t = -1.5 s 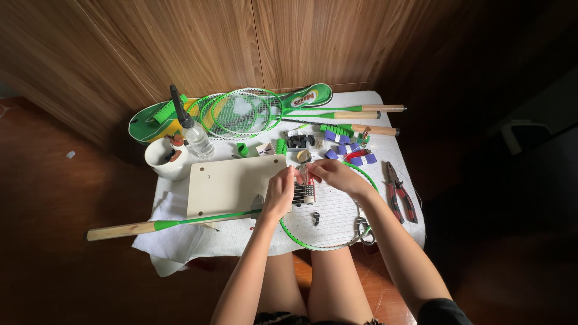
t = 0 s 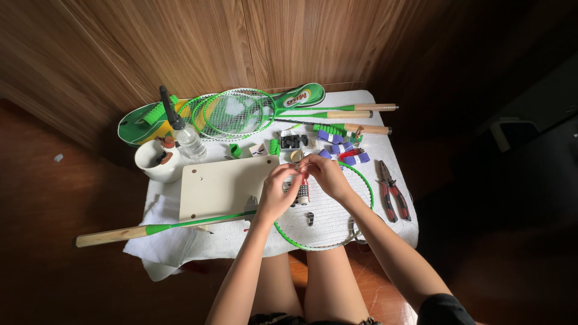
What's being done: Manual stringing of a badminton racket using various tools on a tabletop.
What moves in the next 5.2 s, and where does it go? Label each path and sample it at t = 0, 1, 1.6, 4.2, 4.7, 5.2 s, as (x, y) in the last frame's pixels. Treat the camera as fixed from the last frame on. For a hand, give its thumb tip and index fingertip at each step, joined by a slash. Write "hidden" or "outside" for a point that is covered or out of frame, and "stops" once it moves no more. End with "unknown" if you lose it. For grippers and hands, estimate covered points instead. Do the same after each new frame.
white racket string: (300, 168) (402, 153) (403, 144) hidden hidden (408, 297)
left hand: (295, 175)/(295, 171) (287, 172)/(286, 161) (281, 178)/(286, 160) unknown
right hand: (306, 169)/(302, 167) (353, 152)/(355, 148) (354, 134)/(353, 139) unknown

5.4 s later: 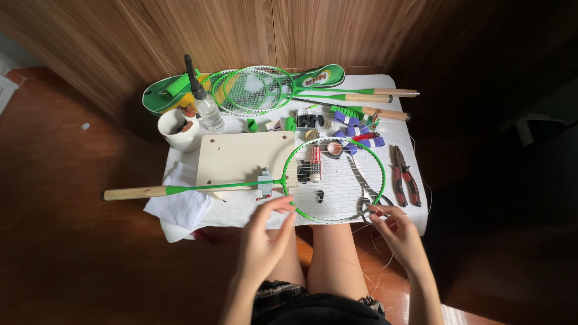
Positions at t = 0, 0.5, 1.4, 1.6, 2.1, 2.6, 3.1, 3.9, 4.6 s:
white racket string: (384, 257) (354, 217) (348, 208) (348, 205) (347, 202) (343, 198) (338, 197) (337, 194) (335, 189)
left hand: (293, 216)/(290, 199) (331, 227)/(327, 211) (325, 195)/(325, 214) (328, 197)/(326, 212) (330, 199)/(328, 210) (324, 195)/(329, 213) (328, 199)/(324, 202) (326, 184)/(324, 206) (323, 185)/(321, 202)
right hand: (370, 218)/(369, 211) (360, 222)/(358, 207) (357, 219)/(352, 202) (356, 203)/(354, 202) (350, 203)/(353, 201) (351, 201)/(348, 195) (345, 198)/(345, 195) (346, 192)/(344, 194) (339, 187)/(343, 192)

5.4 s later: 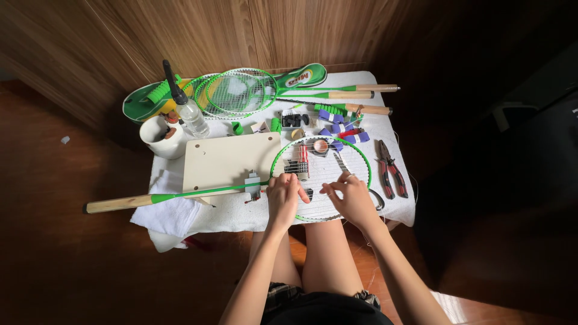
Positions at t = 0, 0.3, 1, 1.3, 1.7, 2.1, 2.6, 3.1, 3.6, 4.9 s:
white racket string: (319, 191) (314, 181) (317, 187) (312, 187) (309, 179) (320, 179) (310, 179) (330, 172) (314, 179) (313, 174)
left hand: (295, 176)/(299, 186) (296, 178)/(301, 191) (292, 172)/(295, 180) (289, 173)/(302, 193) (305, 181)/(301, 190) (289, 168)/(300, 197) (299, 174)/(303, 187) (294, 172)/(299, 195) (288, 168)/(300, 192) (284, 164)/(300, 189)
right hand: (325, 189)/(323, 190) (319, 181)/(322, 188) (326, 182)/(322, 186) (319, 187)/(317, 184) (314, 182)/(316, 183) (329, 175)/(326, 179) (315, 182)/(318, 183) (338, 168)/(337, 172) (321, 178)/(320, 180) (317, 171)/(317, 175)

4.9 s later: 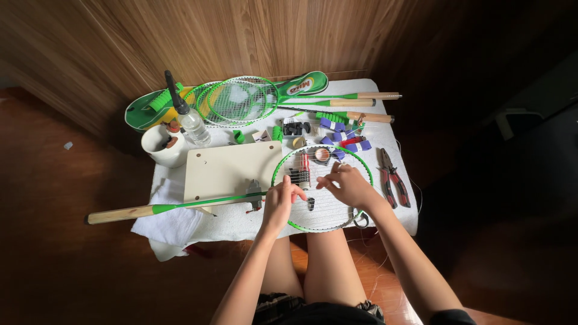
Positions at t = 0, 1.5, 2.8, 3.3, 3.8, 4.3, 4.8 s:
white racket string: (315, 186) (308, 179) (308, 183) (321, 180) (331, 177) (303, 172) (343, 173)
left hand: (286, 176)/(302, 200) (291, 174)/(296, 188) (293, 174)/(297, 198) (296, 172)/(298, 194) (288, 171)/(295, 193) (296, 171)/(294, 173) (287, 163)/(300, 188)
right hand: (319, 183)/(319, 186) (310, 177)/(315, 183) (315, 184)/(312, 185) (330, 178)/(328, 178) (339, 179)/(336, 176) (310, 176)/(310, 173) (353, 174)/(352, 172)

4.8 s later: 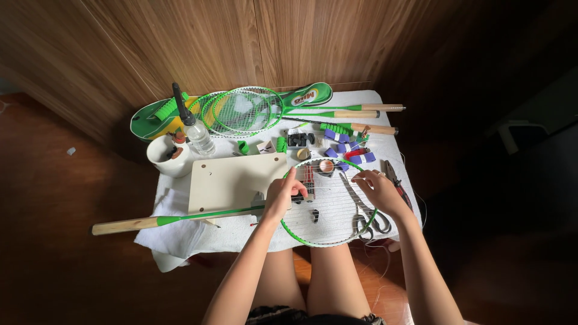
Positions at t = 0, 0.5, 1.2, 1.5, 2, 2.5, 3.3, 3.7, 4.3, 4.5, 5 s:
white racket string: (348, 180) (321, 181) (316, 173) (326, 181) (332, 177) (310, 171) (323, 176) (312, 169) (343, 173) (342, 171) (318, 163)
left hand: (291, 170)/(304, 195) (289, 170)/(304, 197) (292, 170)/(297, 178) (290, 169)/(303, 190) (285, 168)/(300, 190) (287, 170)/(299, 177) (284, 168)/(291, 190) (289, 170)/(296, 170) (297, 165)/(297, 191) (292, 162)/(295, 188) (299, 163)/(307, 165)
right hand: (357, 182)/(356, 179) (328, 178)/(325, 181) (326, 173)/(323, 174) (332, 183)/(329, 181) (335, 175)/(336, 182) (315, 170)/(319, 176) (331, 179)/(327, 177) (321, 171)/(321, 168) (349, 176)/(346, 175) (346, 174)/(344, 172) (326, 163)/(325, 163)

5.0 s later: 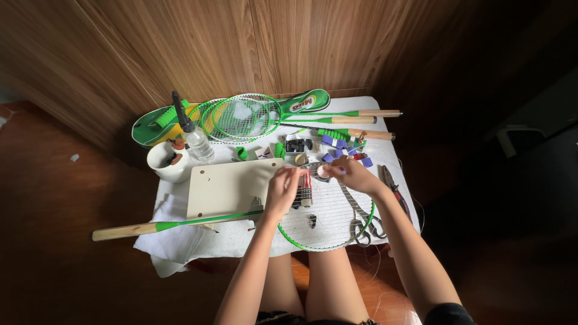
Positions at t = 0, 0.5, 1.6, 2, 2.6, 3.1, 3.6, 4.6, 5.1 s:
white racket string: (316, 169) (336, 174) (316, 173) (330, 171) (312, 168) (305, 169) (319, 160) (319, 162) (330, 169)
left hand: (297, 169)/(305, 172) (297, 173)/(299, 192) (301, 174)/(299, 188) (300, 172)/(299, 188) (301, 174)/(304, 169) (300, 173)/(300, 172) stops
right hand: (324, 169)/(324, 169) (342, 177)/(341, 173) (326, 174)/(325, 169) (336, 172)/(336, 168) (321, 170)/(321, 169) (310, 168)/(308, 170) (328, 159)/(324, 158) (325, 161)/(323, 160) (343, 179)/(335, 171)

